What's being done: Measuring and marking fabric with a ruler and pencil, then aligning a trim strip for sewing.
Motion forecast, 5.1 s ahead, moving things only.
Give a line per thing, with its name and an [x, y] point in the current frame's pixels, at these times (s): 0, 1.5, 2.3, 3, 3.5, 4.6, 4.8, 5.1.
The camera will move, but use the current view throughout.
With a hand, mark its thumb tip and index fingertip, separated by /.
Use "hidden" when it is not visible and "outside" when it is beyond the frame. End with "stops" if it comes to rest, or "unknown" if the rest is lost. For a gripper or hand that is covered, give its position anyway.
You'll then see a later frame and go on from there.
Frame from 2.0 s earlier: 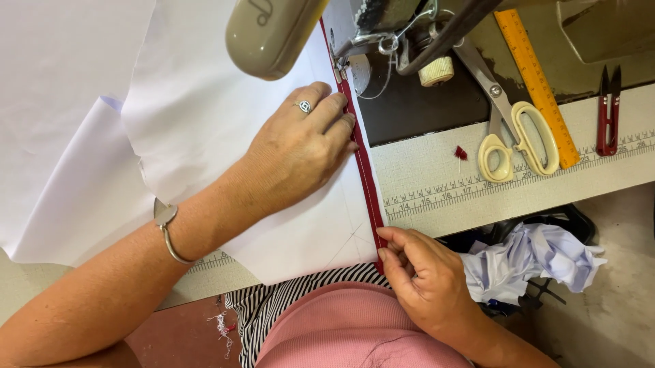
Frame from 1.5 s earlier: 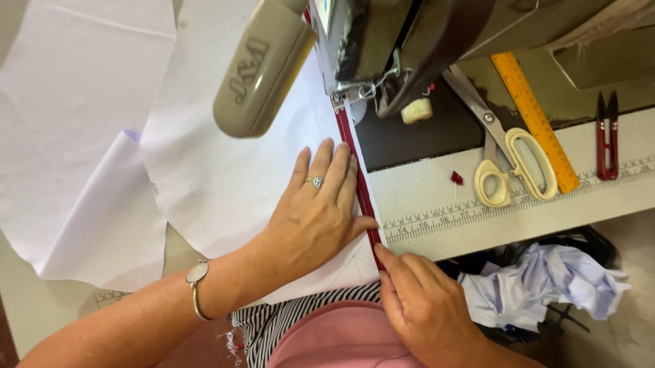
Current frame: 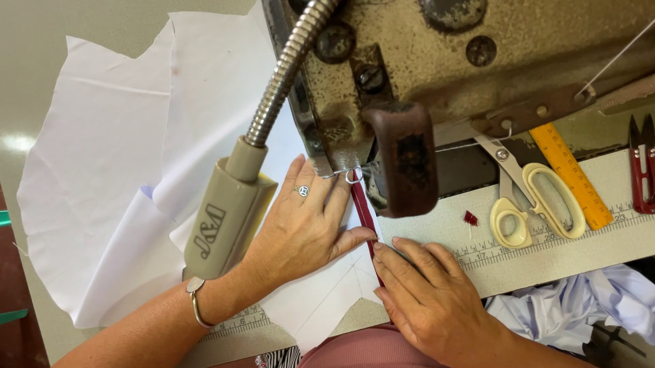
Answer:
white fabric panel: [230, 112] [269, 217] [245, 201] [244, 200] [221, 148] [231, 122] [229, 121] [230, 115]
dark red trim strip: [363, 215] [366, 240] [369, 242] [366, 239] [356, 208] [356, 202] stops
left hand: [378, 237]/[349, 178] [352, 233]/[361, 215] [337, 229]/[360, 218] [356, 250]/[362, 230] [353, 278]/[369, 254] [342, 232]/[355, 208] [338, 221]/[356, 202] [314, 167]/[346, 176]
right hand: [377, 286]/[375, 260] [377, 290]/[389, 262] [404, 315]/[404, 289] [388, 313]/[383, 293] [384, 315]/[378, 296] [368, 275]/[365, 255] [367, 268]/[363, 247] [362, 257]/[358, 235]

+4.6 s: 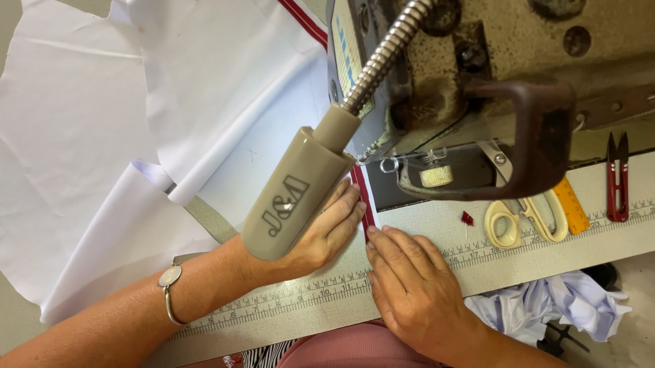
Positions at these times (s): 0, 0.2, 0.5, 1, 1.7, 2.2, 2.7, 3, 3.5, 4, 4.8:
white fabric panel: [241, 102] [236, 101] [235, 96] [234, 92] [231, 111] [214, 111] [216, 101] [216, 98] [214, 96] [221, 100] [214, 98]
dark red trim strip: [362, 194] [362, 191] [362, 192] [362, 187] [365, 209] [365, 205] [368, 200] [361, 202] [360, 197] [360, 196] [352, 182]
left hand: [348, 223]/[361, 201] [342, 213]/[361, 195] [317, 157]/[349, 169] [337, 177]/[349, 170] [336, 186]/[352, 177] [335, 184]/[352, 185] [333, 178]/[349, 183] [324, 184]/[352, 181] [331, 193]/[353, 183] [352, 221]/[353, 208] [344, 215]/[350, 205]
right hand: [370, 268]/[367, 248] [370, 260]/[366, 240] [365, 250]/[361, 227] [364, 240]/[361, 212] [392, 252]/[382, 227] [409, 236]/[403, 213] [415, 236]/[406, 211] [389, 252]/[378, 227] [385, 253]/[375, 226] [382, 231]/[370, 210] [375, 234]/[363, 206]

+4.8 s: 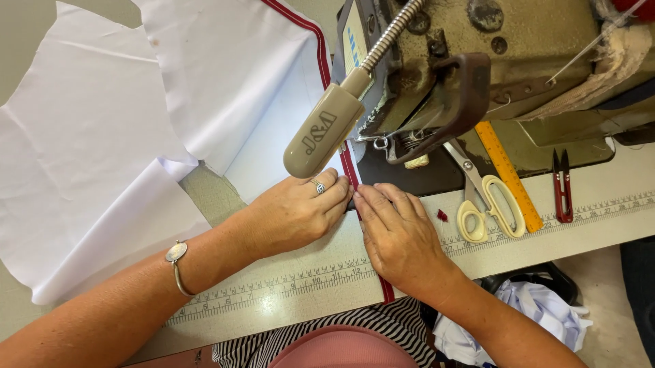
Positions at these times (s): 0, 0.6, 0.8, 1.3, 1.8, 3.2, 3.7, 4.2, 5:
white fabric panel: [241, 90] [242, 87] [241, 86] [240, 78] [243, 72] [246, 94] stops
white fabric panel: [92, 153] [92, 153] [92, 153] [92, 153] [92, 153] [92, 153] [113, 198] [254, 333] [287, 263]
dark red trim strip: [349, 169] [349, 169] [348, 169] [345, 167] [348, 167] [333, 170] [328, 203] stops
left hand: [341, 200]/[345, 194] [330, 184]/[346, 177] [328, 177]/[345, 171] [327, 170]/[335, 169] [332, 172]/[329, 164] [299, 262]/[307, 243] [154, 333]/[165, 332] [210, 252]/[225, 248] [316, 257]/[310, 214]
right hand: [365, 221]/[356, 197] [362, 213]/[352, 187] [359, 211]/[349, 183] [341, 209]/[344, 175] [343, 207]/[346, 173] [345, 211]/[342, 173] [291, 248]/[271, 215] outside/[307, 347] [388, 307]/[383, 290]

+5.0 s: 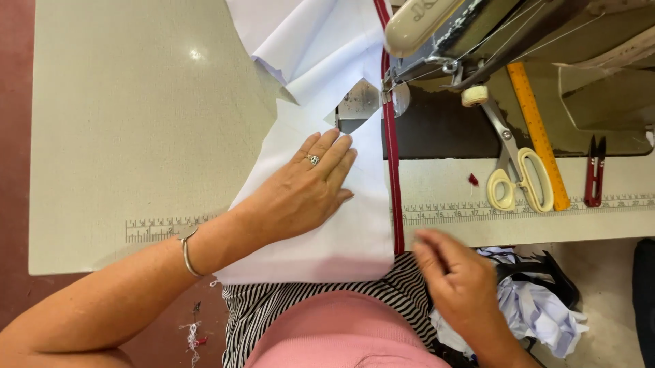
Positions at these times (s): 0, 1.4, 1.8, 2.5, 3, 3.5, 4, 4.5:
dark red trim strip: [392, 138] [399, 130] [403, 121] [404, 124] [406, 120] [392, 130] [391, 132] [398, 128]
left hand: [351, 194]/[351, 152] [366, 203]/[375, 156] [367, 197]/[377, 151] [374, 190]/[380, 140] [376, 188]/[382, 138] [377, 186]/[379, 137] stops
right hand: [413, 250]/[408, 237] [437, 200]/[447, 184] [451, 178]/[456, 162] [447, 192]/[450, 177] [455, 180]/[456, 166] [406, 226]/[404, 209] [396, 233]/[392, 213] [432, 220]/[428, 200]

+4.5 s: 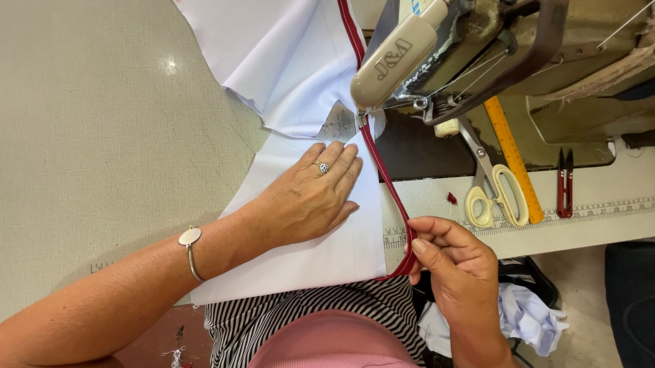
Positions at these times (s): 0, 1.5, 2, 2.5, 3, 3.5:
dark red trim strip: [376, 155] [365, 147] [368, 158] stops
right hand: [414, 243]/[410, 222] [362, 239]/[363, 211] [365, 238]/[368, 211] [380, 252]/[379, 226] [410, 240]/[411, 220] [391, 248]/[385, 227]

